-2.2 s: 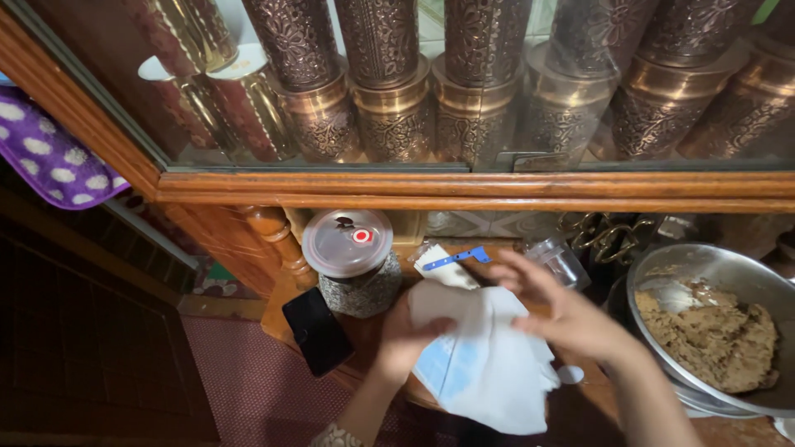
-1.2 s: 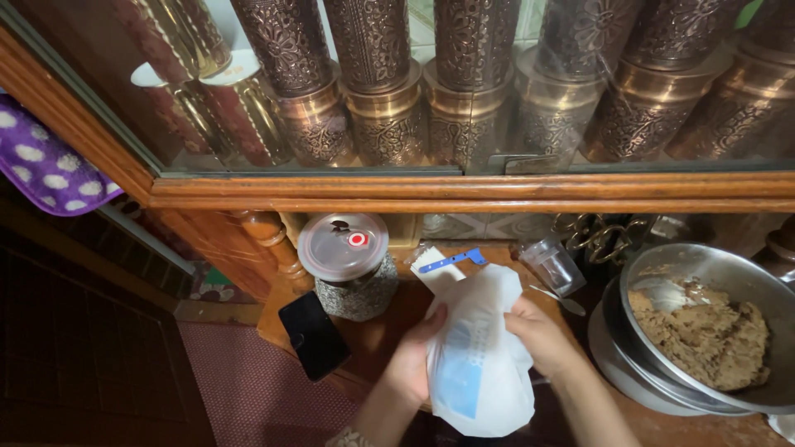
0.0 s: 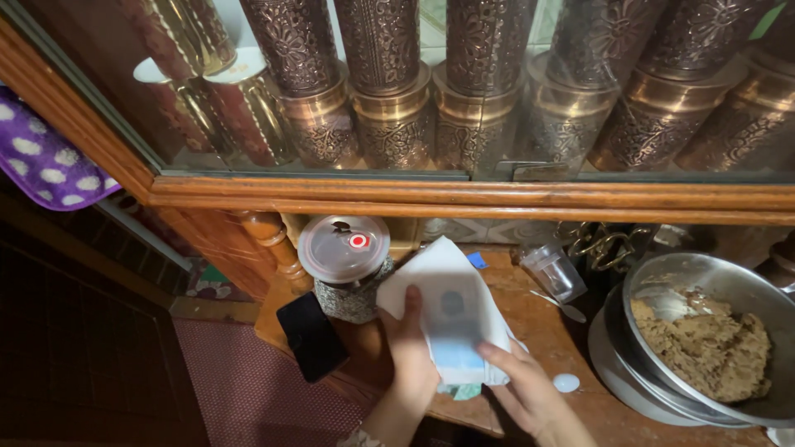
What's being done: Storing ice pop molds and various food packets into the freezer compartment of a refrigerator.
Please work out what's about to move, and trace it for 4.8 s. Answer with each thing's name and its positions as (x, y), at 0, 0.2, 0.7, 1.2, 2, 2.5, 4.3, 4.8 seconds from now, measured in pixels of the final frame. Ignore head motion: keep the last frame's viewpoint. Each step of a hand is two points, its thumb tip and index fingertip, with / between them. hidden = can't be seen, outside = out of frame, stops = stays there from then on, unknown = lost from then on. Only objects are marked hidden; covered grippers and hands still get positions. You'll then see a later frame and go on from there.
white packet with blue label: (450, 310) (465, 311) (469, 291) (471, 310) outside outside hidden hidden
left hand: (414, 293)/(413, 279) (422, 299)/(418, 282) (439, 322)/(445, 311) (462, 357)/(443, 329) outside outside unknown
right hand: (496, 343)/(470, 315) (493, 335)/(485, 321) (575, 313)/(504, 289) (492, 322)/(479, 311) outside outside unknown

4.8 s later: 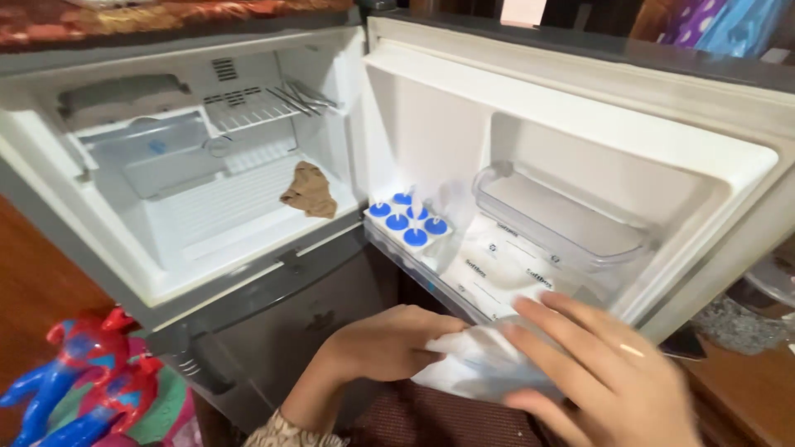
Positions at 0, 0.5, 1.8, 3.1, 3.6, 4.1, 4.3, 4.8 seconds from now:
white packet with blue label: (484, 360) (570, 321) (502, 249) hidden hidden hidden hidden hidden
grey freezer door: (553, 186) (553, 186) (553, 186) (553, 186) (510, 174) (711, 352) (780, 391) (780, 391)
white packet with black print: (503, 273) (502, 286) (486, 283) (491, 268) (530, 276) hidden hidden hidden
left hand: (441, 361)/(475, 340) (495, 247)/(485, 233) (467, 249)/(467, 242) (489, 265)/(467, 225) (591, 427)/(611, 375) outside outside outside
right hand: (528, 383)/(536, 321) (596, 359)/(598, 325) (516, 266)/(534, 260) (536, 289)/(539, 264) (690, 332)/(689, 319) outside/(668, 422) outside outside

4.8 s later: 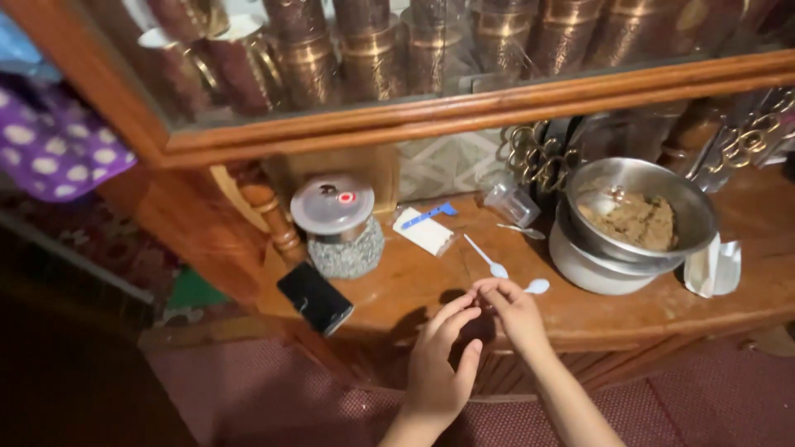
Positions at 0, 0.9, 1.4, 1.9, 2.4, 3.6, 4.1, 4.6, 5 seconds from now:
clear plastic cup: (514, 205) (492, 195) (395, 272) outside outside (453, 363) (534, 297) (542, 280) (502, 267)
clear dome lid: (498, 190) (482, 181) (386, 258) outside outside (447, 352) (543, 259) (519, 228) (502, 225)
left hand: (477, 342)/(474, 309) (461, 249)/(447, 233) (420, 270)/(375, 258) outside unknown
right hand: (489, 288)/(478, 288) (491, 205)/(506, 182) (406, 286)/(402, 236) outside outside (437, 358)/(479, 317) (541, 324)/(531, 285) (580, 262)/(520, 275) (526, 272)/(491, 256)

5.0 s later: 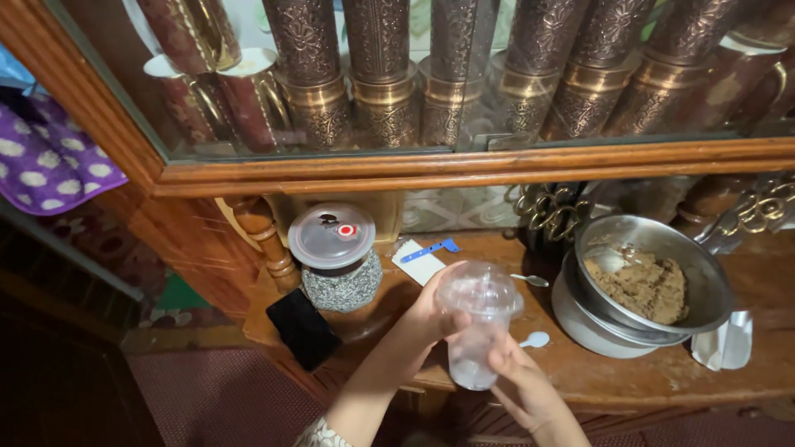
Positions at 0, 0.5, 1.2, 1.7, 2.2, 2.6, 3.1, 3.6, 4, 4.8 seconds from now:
clear plastic cup: (476, 338) (440, 303) (439, 311) (440, 312) (443, 312) (446, 313) (450, 310) (454, 317) (461, 319) (462, 311)
clear dome lid: (479, 293) (437, 282) (440, 296) (441, 298) (442, 299) (445, 301) (448, 297) (450, 303) (456, 304) (410, 288)
white plastic spoon: (528, 341) (528, 341) (511, 332) (505, 328) (500, 336) (514, 303) (502, 307) (475, 290) (482, 295) (492, 283)
left hand: (459, 316)/(469, 265) (442, 322)/(426, 266) (447, 336)/(427, 286) (449, 336)/(430, 285) (450, 336)/(432, 285) (453, 339)/(433, 283) (467, 326)/(444, 271) (467, 333)/(445, 283) (476, 330)/(449, 282) (428, 303)/(399, 271)
right hand: (497, 352)/(466, 322) (491, 323)/(491, 304) (529, 321)/(527, 317) (516, 338)/(520, 328) (519, 368)/(516, 343) (541, 313)/(536, 305) (485, 335)/(490, 312) (450, 332)/(462, 303) (453, 328)/(471, 312) (443, 335)/(477, 296)

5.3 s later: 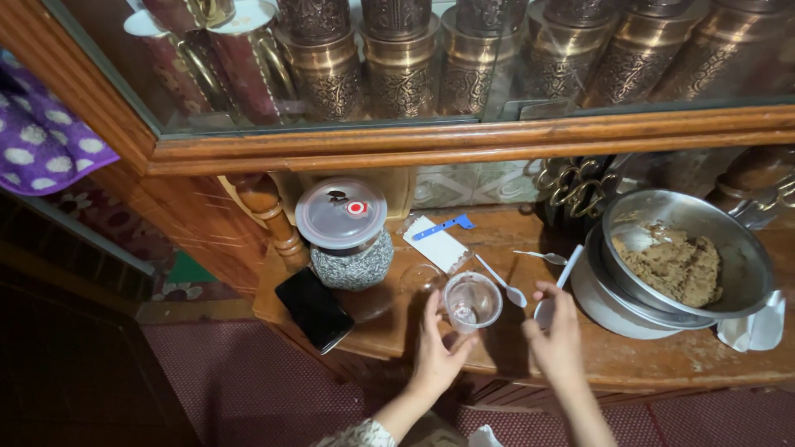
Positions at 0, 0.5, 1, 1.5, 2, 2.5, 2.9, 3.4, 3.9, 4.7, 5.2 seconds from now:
clear plastic cup: (471, 303) (464, 295) (457, 298) (453, 290) (457, 292) (449, 301) (442, 295) (440, 299) (450, 299) (459, 315) (456, 303)
clear dome lid: (416, 284) (416, 284) (416, 284) (416, 284) (416, 284) (416, 284) (416, 284) (416, 284) (416, 284) (417, 280) (468, 274)
white plastic spoon: (559, 286) (498, 259) (492, 252) stops
white plastic spoon: (501, 281) (497, 267) (489, 271) (480, 277) stops
clear packet of wooden sticks: (436, 245) (436, 245) (425, 230) (500, 267) (483, 248) (442, 290) (441, 283) (440, 286) (449, 289) (458, 301) (455, 290)
left hand: (474, 340)/(436, 291) (474, 319)/(449, 284) (471, 311)/(437, 280) (447, 281)/(453, 294) (466, 320)/(447, 286) (462, 320)/(440, 280) (459, 319)/(438, 281) (459, 320)/(438, 287) (458, 324)/(434, 287) (466, 335)/(451, 297) (460, 326)/(441, 289)
right hand: (532, 322)/(540, 287) (519, 292)/(516, 268) (437, 260)/(442, 229) (518, 270)/(508, 251) (531, 255)/(503, 231) (449, 293)/(436, 279) (450, 271)/(441, 242) (470, 279)/(472, 272) (505, 263)/(484, 251) (429, 298)/(404, 257) (480, 291)/(468, 247)

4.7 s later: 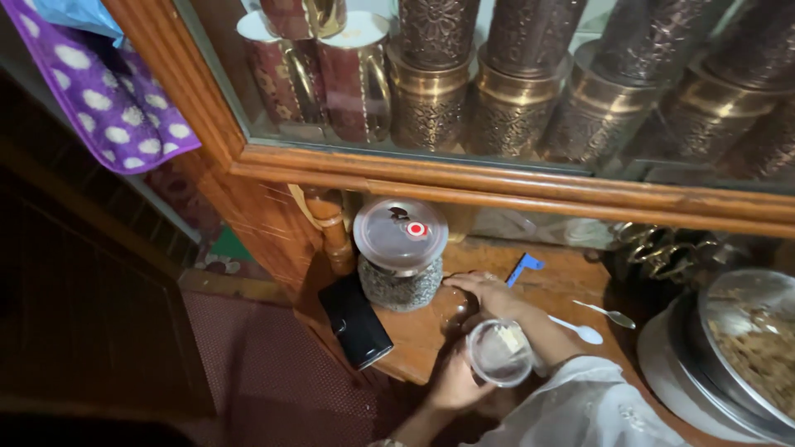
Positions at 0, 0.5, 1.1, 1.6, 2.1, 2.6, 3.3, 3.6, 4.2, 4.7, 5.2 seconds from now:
clear plastic cup: (498, 354) (496, 339) (487, 336) (484, 335) (462, 327) (474, 319) (382, 378) outside outside outside outside
clear dome lid: (457, 307) (521, 318) (492, 327) (488, 328) (464, 318) (477, 309) (362, 357) outside outside outside outside
white plastic spoon: (575, 329) (575, 329) (575, 329) (575, 329) (575, 329) (562, 300) (563, 366) hidden hidden hidden hidden
clear packet of wooden sticks: (504, 344) (502, 330) (490, 324) (491, 326) (464, 317) (477, 308) (371, 365) outside outside outside outside
left hand: (504, 377)/(491, 333) (497, 365)/(481, 321) (494, 359)/(476, 312) (501, 353)/(480, 313) (490, 347)/(466, 315) (494, 338)/(451, 299) (395, 424)/(371, 369) outside outside outside outside
right hand: (466, 326)/(446, 279) (530, 337)/(520, 284) (494, 357)/(484, 295) (468, 358)/(489, 302) (543, 307)/(556, 285) (565, 309)/(566, 311) (397, 417)/(395, 356) outside outside outside outside

